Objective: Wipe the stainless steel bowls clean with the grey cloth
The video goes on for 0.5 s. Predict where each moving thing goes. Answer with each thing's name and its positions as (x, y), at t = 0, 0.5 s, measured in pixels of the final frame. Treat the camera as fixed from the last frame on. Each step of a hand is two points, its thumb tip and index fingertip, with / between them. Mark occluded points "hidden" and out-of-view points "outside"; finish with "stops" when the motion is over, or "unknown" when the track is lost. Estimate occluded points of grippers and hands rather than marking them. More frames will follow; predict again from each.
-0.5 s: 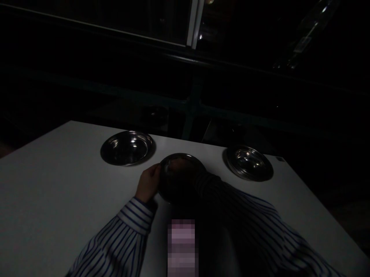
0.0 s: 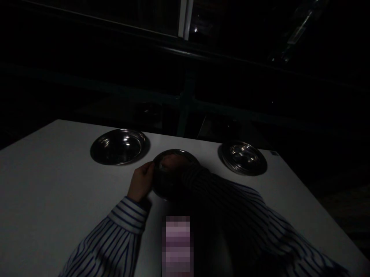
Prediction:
right hand: (163, 169)/(164, 166) (171, 168)/(172, 162)

